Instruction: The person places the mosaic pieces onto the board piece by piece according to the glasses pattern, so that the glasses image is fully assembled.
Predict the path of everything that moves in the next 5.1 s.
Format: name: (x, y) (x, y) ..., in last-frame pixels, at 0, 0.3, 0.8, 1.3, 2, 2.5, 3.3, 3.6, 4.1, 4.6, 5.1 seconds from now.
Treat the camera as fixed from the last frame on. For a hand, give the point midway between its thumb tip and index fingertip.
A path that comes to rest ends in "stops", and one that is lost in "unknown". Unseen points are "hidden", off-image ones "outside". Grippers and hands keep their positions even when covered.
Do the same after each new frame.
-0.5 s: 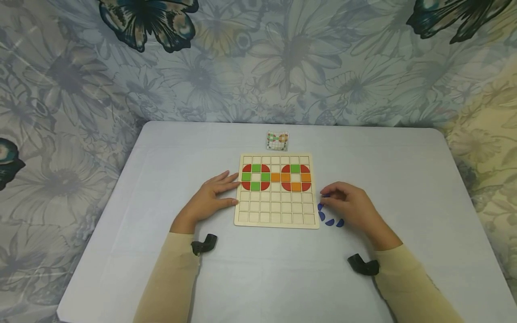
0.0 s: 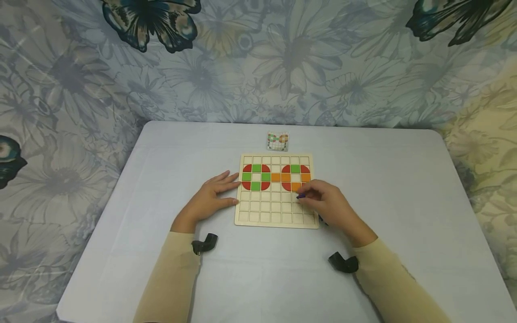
blue semicircle mosaic piece: (301, 196) (292, 194) (270, 196) (250, 194) stops
right hand: (307, 199) (293, 197) (274, 200) (255, 197) (250, 195) (251, 197) (252, 195) (253, 196) (253, 193) (281, 176) (310, 173)

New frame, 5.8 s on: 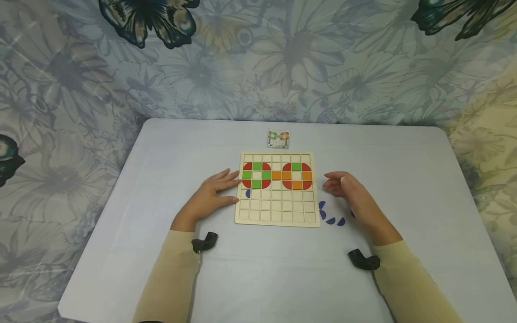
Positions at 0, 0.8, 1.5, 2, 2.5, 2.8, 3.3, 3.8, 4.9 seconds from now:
blue semicircle mosaic piece: (322, 205) (322, 205) (325, 198) (325, 197) (324, 197) (324, 196) (322, 193) (305, 193) (246, 204)
right hand: (339, 177) (332, 202) (336, 200) (335, 200) (335, 199) (335, 198) (333, 196) (314, 196) (254, 205)

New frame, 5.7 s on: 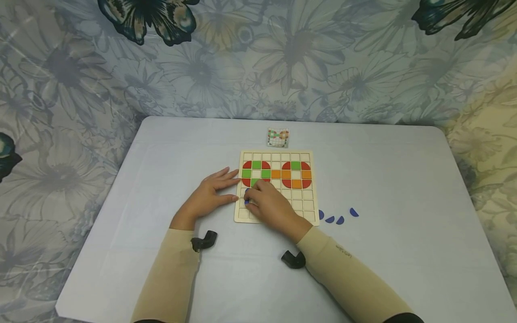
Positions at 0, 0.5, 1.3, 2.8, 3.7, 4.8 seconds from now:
right hand: (252, 204) (253, 204) (274, 194) (368, 185) (364, 214) (361, 213)

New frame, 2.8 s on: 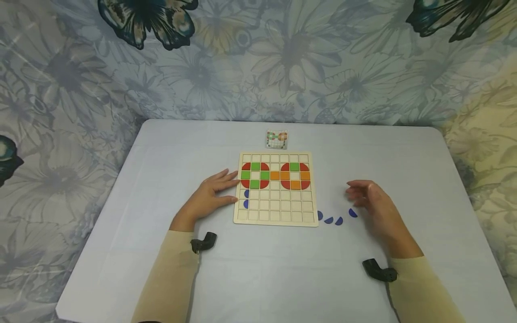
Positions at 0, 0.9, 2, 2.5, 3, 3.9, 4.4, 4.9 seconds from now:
blue semicircle mosaic piece: (353, 214) (352, 211) (348, 209) (326, 212) (286, 214) (251, 215) stops
right hand: (365, 185) (363, 214) (359, 213) (337, 216) (295, 219) (259, 218) stops

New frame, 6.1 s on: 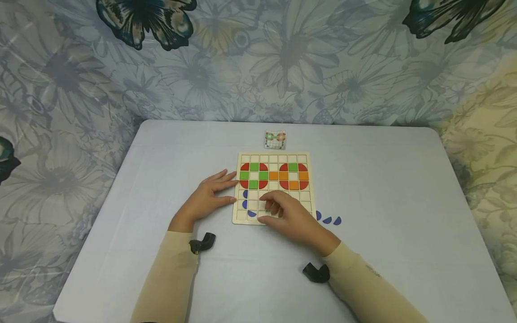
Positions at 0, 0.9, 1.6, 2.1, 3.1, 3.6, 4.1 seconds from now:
right hand: (266, 211) (320, 186) (335, 198) (327, 217) stops

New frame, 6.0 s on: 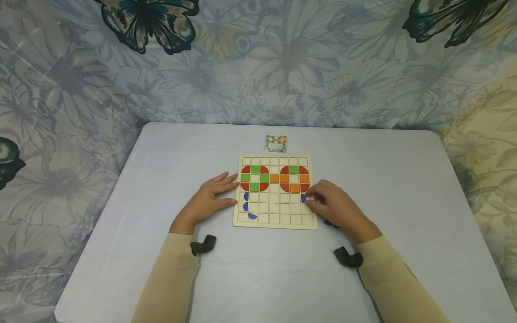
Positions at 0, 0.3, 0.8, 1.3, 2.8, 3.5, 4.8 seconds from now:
right hand: (314, 201) (314, 201) (319, 193) (340, 189) (349, 226) (341, 229) (340, 229)

